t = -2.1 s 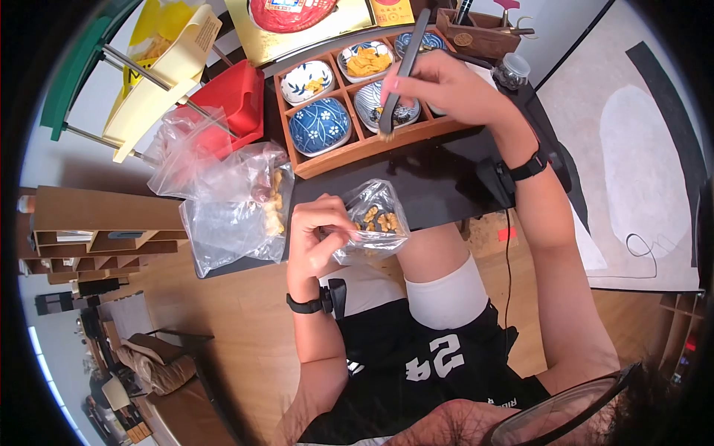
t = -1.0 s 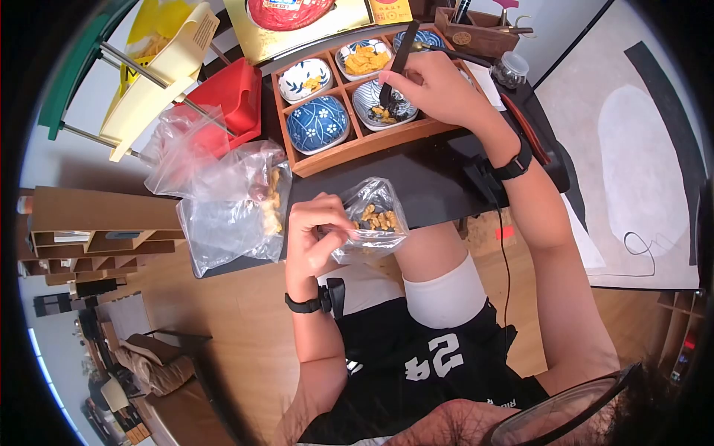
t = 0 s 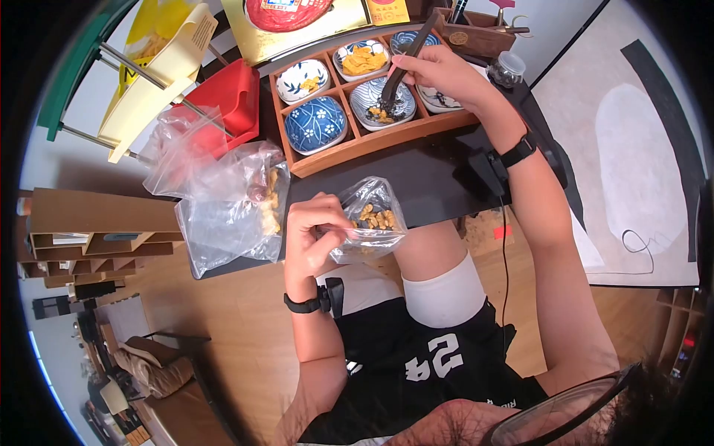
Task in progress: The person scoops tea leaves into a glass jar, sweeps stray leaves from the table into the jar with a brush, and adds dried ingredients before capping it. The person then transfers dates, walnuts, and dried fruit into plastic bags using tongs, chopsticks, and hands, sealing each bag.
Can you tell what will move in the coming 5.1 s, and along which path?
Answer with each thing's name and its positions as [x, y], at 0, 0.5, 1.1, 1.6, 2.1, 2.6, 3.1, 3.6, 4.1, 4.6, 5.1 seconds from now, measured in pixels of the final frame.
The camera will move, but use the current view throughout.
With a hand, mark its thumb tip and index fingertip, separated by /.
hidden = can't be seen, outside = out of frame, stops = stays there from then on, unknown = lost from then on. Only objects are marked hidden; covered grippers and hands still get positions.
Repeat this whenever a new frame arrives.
black tongs: [406, 60] [407, 55] [392, 68] [394, 66] [394, 64] [395, 65] [394, 64] [401, 63] [402, 54] [395, 66] [389, 75]
right hand: [394, 61]/[392, 75] [394, 59]/[394, 74] [375, 87]/[380, 84] [377, 82]/[382, 79] [377, 82]/[391, 83] [378, 84]/[394, 85] [379, 81]/[395, 81] [385, 74]/[385, 80] [384, 68]/[380, 79] [380, 81]/[393, 81] [372, 90]/[371, 78]

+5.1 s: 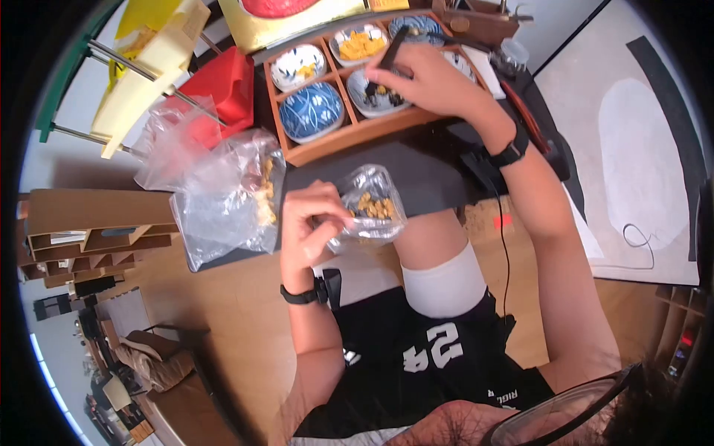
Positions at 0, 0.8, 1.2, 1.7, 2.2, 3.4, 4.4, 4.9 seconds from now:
black tongs: [387, 60] [396, 54] [400, 43] [389, 67] [386, 77] [403, 65] [405, 74] [404, 73]
right hand: [370, 75]/[369, 64] [382, 64]/[403, 69] [384, 61]/[402, 63] [382, 63]/[387, 72] [379, 68]/[391, 76] [388, 68]/[390, 60] [401, 27]/[429, 45] outside

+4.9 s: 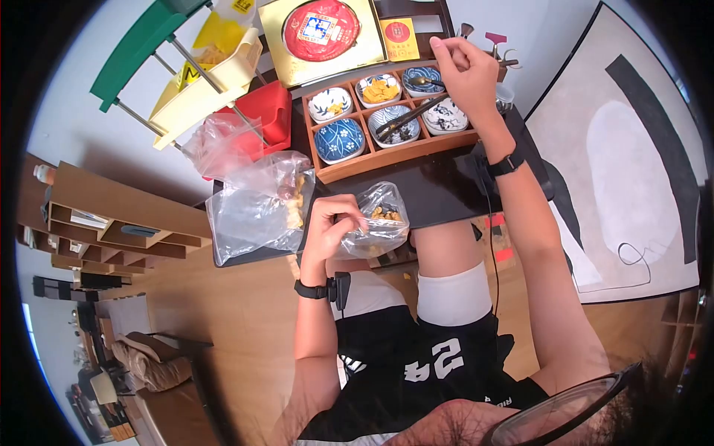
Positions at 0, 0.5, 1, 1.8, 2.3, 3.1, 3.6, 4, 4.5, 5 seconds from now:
clear zip bag of walnuts: [374, 221] [381, 238] [398, 341] [433, 357] [430, 342] [403, 293] [405, 233] [405, 204] [389, 206] [393, 204]
left hand: [353, 225]/[365, 223] [366, 257]/[371, 258] [380, 341]/[387, 334] [426, 379]/[421, 374] [435, 369]/[428, 360] [374, 302]/[379, 277] [368, 198]/[374, 188] [373, 153]/[374, 147] [355, 156]/[356, 152] [360, 155]/[362, 151]
right hand: [431, 46]/[439, 52] [388, 258]/[387, 239] [444, 315]/[446, 311] [458, 338]/[465, 333] [459, 329]/[455, 327] [461, 276]/[453, 265] [486, 219]/[481, 210] [466, 175]/[459, 167] [483, 222]/[475, 199] [569, 150]/[558, 125]

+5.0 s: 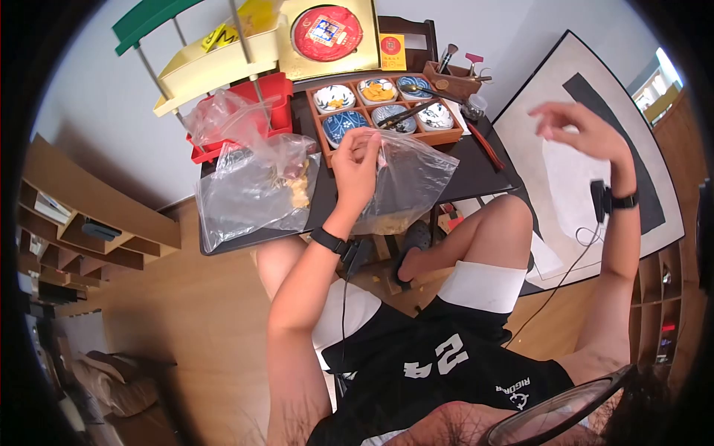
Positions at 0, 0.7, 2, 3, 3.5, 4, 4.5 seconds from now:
left hand: [377, 137]/[377, 135] [352, 129]/[350, 127] [346, 142]/[350, 149] [355, 145]/[360, 151] [361, 147]/[365, 153] [379, 155]/[378, 161] [393, 172]/[392, 170]
right hand: [544, 133]/[534, 119] [438, 142]/[437, 145] [426, 146]/[425, 153] [422, 159]/[423, 164] [422, 166]/[424, 168] [419, 173]/[422, 172] [419, 174]/[420, 174]

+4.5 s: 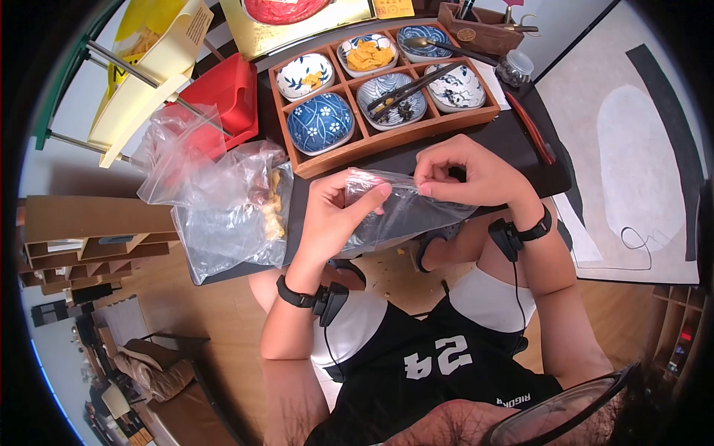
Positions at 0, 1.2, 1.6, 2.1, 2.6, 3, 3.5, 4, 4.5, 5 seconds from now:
left hand: [386, 191]/[386, 187] [388, 190]/[389, 190] [383, 185]/[385, 186] [386, 188]/[392, 186] [382, 183]/[392, 184] [388, 188]/[394, 187] [378, 182]/[379, 182] [398, 205]/[401, 198] [391, 197]/[391, 198] [377, 190]/[372, 174]
right hand: [425, 193]/[429, 191] [415, 193]/[419, 187] [417, 192]/[423, 187] [417, 193]/[421, 186] [413, 194]/[417, 188] [409, 193]/[413, 187] [422, 192]/[429, 188] [416, 202]/[423, 197] [423, 197]/[429, 192] [423, 186]/[429, 180]

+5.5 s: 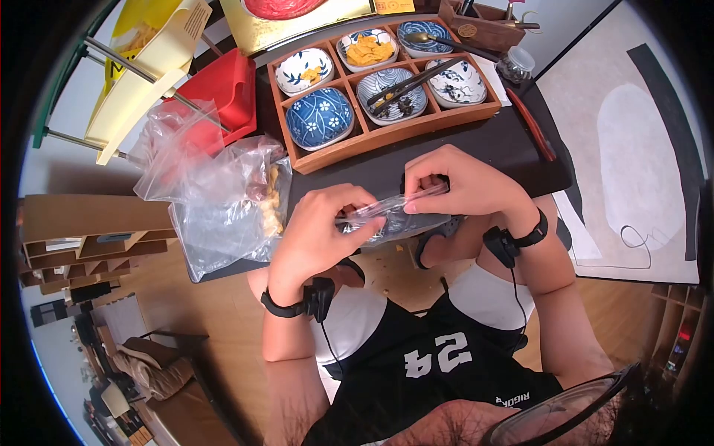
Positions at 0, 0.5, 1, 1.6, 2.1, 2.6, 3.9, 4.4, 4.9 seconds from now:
clear zip bag of walnuts: [395, 221] [391, 227] [387, 229] [386, 227] [378, 217] [392, 172] [197, 209] [175, 229] [179, 225]
left hand: [377, 222]/[372, 206] [374, 220]/[370, 215] [377, 221]/[372, 214] [375, 216]/[369, 212] [362, 198]/[353, 197] [368, 179]/[347, 141] [266, 215]/[281, 202] [210, 223]/[214, 201] [216, 245]/[159, 246]
right hand: [410, 212]/[419, 204] [404, 214]/[412, 209] [400, 219]/[407, 210] [398, 216]/[406, 209] [410, 192]/[405, 192] [461, 90]/[441, 90] [215, 143]/[220, 140] [218, 213]/[197, 167] [292, 225]/[285, 210]

